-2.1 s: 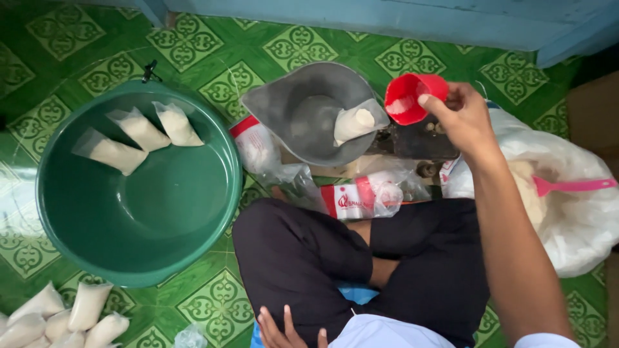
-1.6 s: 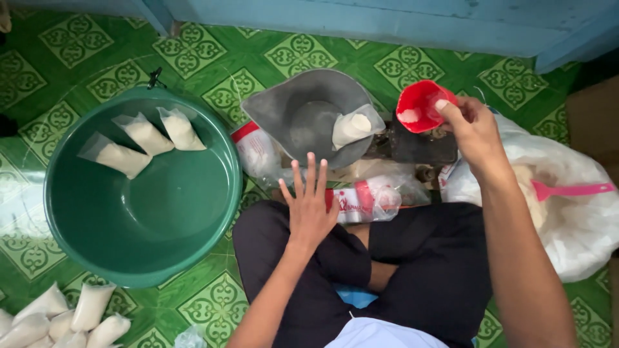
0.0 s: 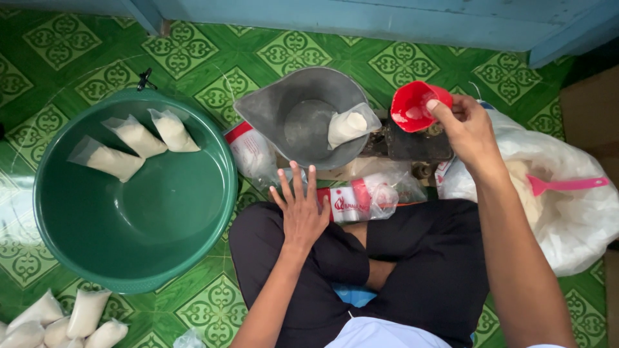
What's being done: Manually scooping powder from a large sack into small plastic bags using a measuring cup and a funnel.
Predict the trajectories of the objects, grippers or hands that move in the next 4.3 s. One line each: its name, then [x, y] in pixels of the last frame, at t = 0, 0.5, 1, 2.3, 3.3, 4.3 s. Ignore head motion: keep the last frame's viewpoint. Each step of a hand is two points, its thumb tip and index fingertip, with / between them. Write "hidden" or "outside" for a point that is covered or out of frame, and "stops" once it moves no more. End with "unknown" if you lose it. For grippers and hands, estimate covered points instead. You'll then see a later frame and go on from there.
red plastic measuring cup: [419, 106] [420, 105] [422, 105] [392, 93] [387, 97] [408, 101]
left hand: [325, 197]/[313, 166] [325, 197]/[309, 166] [324, 197]/[303, 167] [322, 195]/[293, 169] stops
right hand: [429, 104]/[441, 103] [430, 103]/[443, 103] [431, 102]/[444, 102] [377, 113]/[420, 80] [373, 117]/[415, 82] [401, 111]/[437, 95]

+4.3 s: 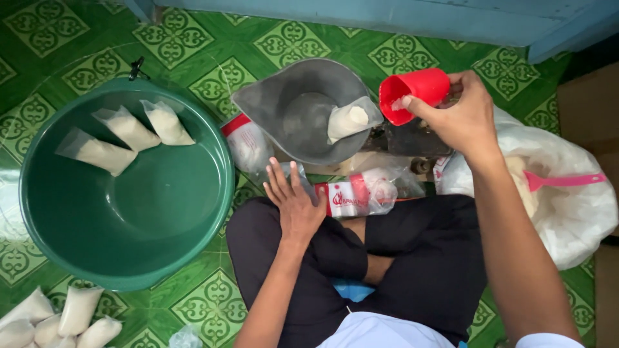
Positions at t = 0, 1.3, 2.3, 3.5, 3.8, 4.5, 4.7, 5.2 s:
red plastic measuring cup: [414, 94] [398, 90] [404, 93] [524, 203] [490, 185] stops
left hand: [321, 187]/[292, 160] [321, 189]/[291, 161] [321, 189]/[291, 164] [334, 225]/[327, 202] [334, 234]/[326, 210] [332, 240]/[324, 215] [334, 239]/[313, 215] [352, 172]/[334, 140]
right hand: [407, 104]/[444, 88] [381, 113]/[424, 81] [392, 100]/[437, 85] [549, 220]/[601, 204] [524, 214]/[548, 182] [526, 239]/[555, 227] [537, 242]/[563, 230] [422, 163]/[431, 148]

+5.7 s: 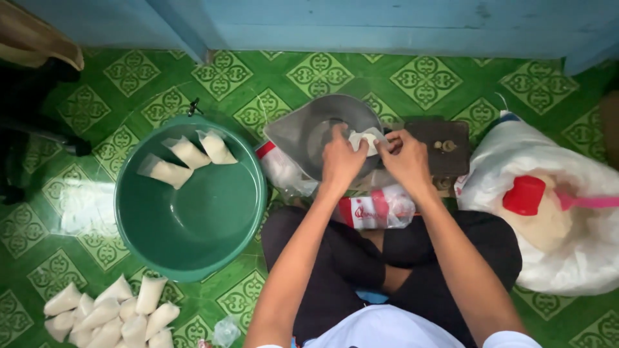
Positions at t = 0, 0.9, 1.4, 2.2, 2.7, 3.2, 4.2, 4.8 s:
small clear bag of powder: [366, 142] [353, 152] [323, 179] [232, 206] [221, 176] [233, 162] [235, 158] [240, 157]
left hand: [365, 143]/[346, 129] [334, 148]/[326, 121] [302, 181]/[298, 156] [226, 199]/[225, 199] [213, 172]/[216, 169] [222, 156]/[227, 156] [220, 151]/[223, 145] [238, 148]/[226, 148]
right hand: [379, 147]/[387, 141] [366, 145]/[365, 148] [337, 163]/[337, 168] [295, 222]/[290, 212] [385, 269]/[382, 262] [396, 266]/[397, 264] stops

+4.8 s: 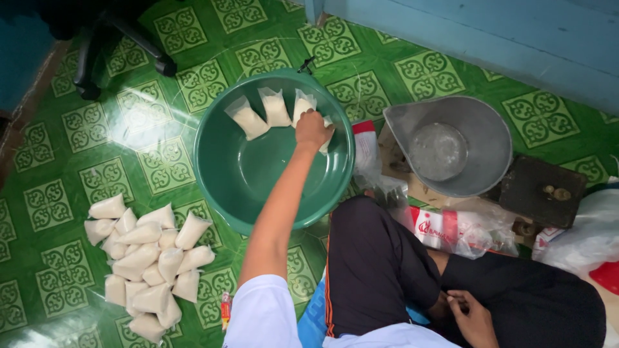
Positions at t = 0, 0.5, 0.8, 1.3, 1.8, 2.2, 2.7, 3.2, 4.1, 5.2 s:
left hand: [330, 127]/[318, 122] [315, 131]/[320, 128] [320, 127]/[324, 126] [335, 127]/[335, 122] [327, 137]/[330, 122] [323, 139]/[322, 125] [332, 140]/[325, 119] [389, 275]/[383, 244] [381, 270]/[379, 242] [446, 300]/[453, 244]
right hand: [451, 302]/[452, 299] [451, 301]/[452, 298] [449, 301]/[450, 299] [448, 301]/[449, 297] [449, 301]/[449, 297] [448, 301]/[448, 297] [446, 299]/[445, 292] [448, 292]/[446, 282] [497, 277]/[494, 269] [492, 291]/[511, 312]

